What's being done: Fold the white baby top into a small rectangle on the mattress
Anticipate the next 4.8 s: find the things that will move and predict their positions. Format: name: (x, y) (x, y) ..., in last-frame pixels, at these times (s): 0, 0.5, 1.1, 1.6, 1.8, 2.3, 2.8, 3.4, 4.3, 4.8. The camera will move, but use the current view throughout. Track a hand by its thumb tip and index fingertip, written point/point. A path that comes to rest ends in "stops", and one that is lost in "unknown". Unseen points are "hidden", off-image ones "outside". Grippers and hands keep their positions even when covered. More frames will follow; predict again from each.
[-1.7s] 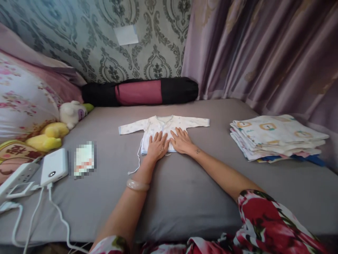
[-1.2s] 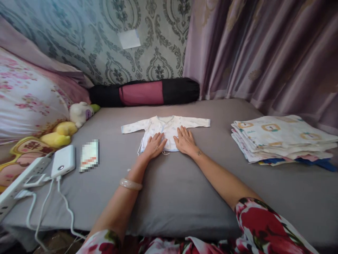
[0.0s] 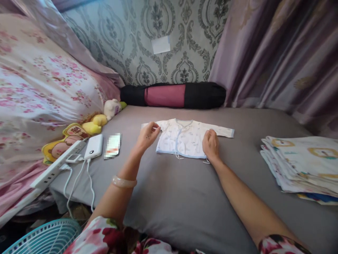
left hand: (158, 129)/(157, 130) (160, 146)/(157, 151) (164, 148)/(155, 155) (168, 141)/(163, 145) (180, 143)/(175, 148) (178, 144)/(175, 147) (194, 142)/(195, 135) (198, 144)/(195, 134) (200, 145)/(194, 135) (202, 145)/(193, 137)
right hand: (208, 132)/(209, 130) (203, 143)/(206, 151) (204, 155)/(209, 161) (202, 150)/(210, 157) (201, 153)/(210, 159) (203, 154)/(211, 159) (197, 142)/(198, 134) (195, 130)/(195, 126) (230, 132)/(234, 130) (227, 132)/(231, 130)

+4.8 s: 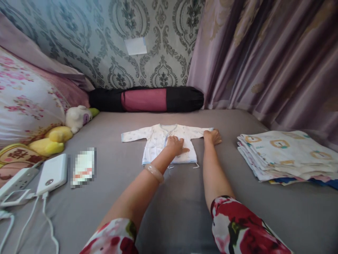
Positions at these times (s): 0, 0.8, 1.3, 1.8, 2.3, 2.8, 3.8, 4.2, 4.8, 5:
left hand: (190, 149)/(180, 141) (190, 137)/(185, 129) (192, 137)/(185, 126) (185, 135)/(181, 128) (168, 137)/(165, 128) (166, 138)/(166, 127) (166, 136)/(168, 131) (167, 136)/(168, 130) (171, 137)/(171, 131) (175, 140)/(170, 132)
right hand: (210, 133)/(212, 131) (210, 117)/(209, 116) (203, 115)/(203, 115) (191, 117)/(192, 115) (175, 122)/(173, 121) (167, 123)/(163, 128) (184, 125)/(182, 125) (169, 132)/(168, 128) (172, 133)/(172, 127) (176, 133)/(178, 127)

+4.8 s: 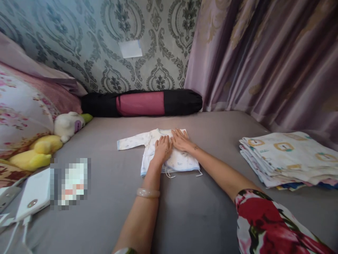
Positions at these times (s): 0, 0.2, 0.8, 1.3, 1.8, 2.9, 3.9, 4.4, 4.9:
left hand: (171, 143)/(170, 136) (175, 146)/(169, 137) (176, 147)/(166, 138) (174, 146)/(166, 138) (169, 147)/(166, 139) (162, 143)/(162, 136) (172, 149)/(162, 138) (155, 136)/(155, 134) (128, 142)/(129, 140)
right hand: (172, 138)/(171, 131) (175, 138)/(177, 131) (179, 137)/(182, 131) (181, 148)/(182, 139) (174, 173)/(170, 160) (168, 134)/(170, 131) (156, 129)/(155, 130) (162, 132)/(160, 130) (159, 140)/(159, 134)

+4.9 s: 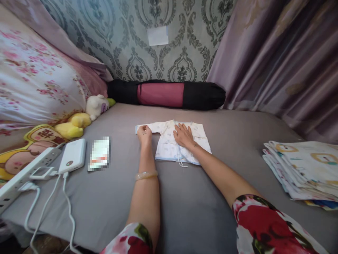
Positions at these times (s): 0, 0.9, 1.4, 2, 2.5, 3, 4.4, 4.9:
left hand: (146, 127)/(147, 126) (143, 131)/(137, 132) (139, 124)/(137, 125) (139, 122)/(139, 118) (139, 121)/(139, 118) (140, 121)/(139, 116) (179, 117)/(175, 119) (162, 127)/(164, 123)
right hand: (175, 131)/(175, 125) (171, 141)/(171, 140) (164, 118)/(163, 122) (165, 117)/(168, 121) (164, 121)/(166, 122) (164, 124)/(165, 125) (188, 123)/(184, 125) (184, 126)/(183, 127)

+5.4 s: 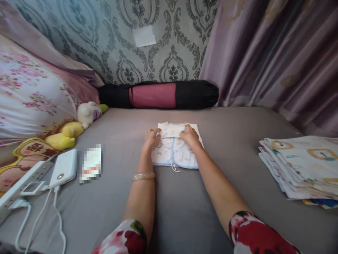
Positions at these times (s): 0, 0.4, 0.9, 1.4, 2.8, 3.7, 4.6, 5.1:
left hand: (158, 136)/(161, 131) (155, 131)/(158, 126) (169, 131)/(167, 126) (169, 130)/(169, 124) (175, 134)/(172, 126) (175, 135)/(172, 127) (171, 151)/(169, 142) (172, 158)/(172, 147)
right hand: (183, 132)/(184, 129) (184, 130)/(183, 127) (171, 135)/(170, 129) (171, 135)/(170, 129) (178, 130)/(181, 125) (177, 132)/(177, 127) (178, 151)/(178, 141) (175, 161)/(175, 149)

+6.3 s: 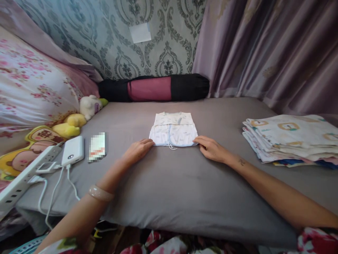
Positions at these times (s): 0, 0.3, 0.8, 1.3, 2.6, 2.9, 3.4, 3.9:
white baby top with blue trim: (173, 130) (173, 130) (173, 127) (173, 121) stops
left hand: (151, 147)/(156, 146) (150, 145)/(157, 139) (150, 137)/(153, 136) (151, 120)/(154, 119) (156, 114)/(156, 117) (157, 112)/(155, 112) (171, 119)/(172, 115) (171, 118)/(170, 115)
right hand: (201, 145)/(191, 143) (199, 143)/(190, 140) (196, 138)/(192, 138) (193, 118)/(191, 116) (192, 112)/(191, 114) (193, 110)/(192, 113) (173, 118)/(171, 114) (173, 119)/(174, 115)

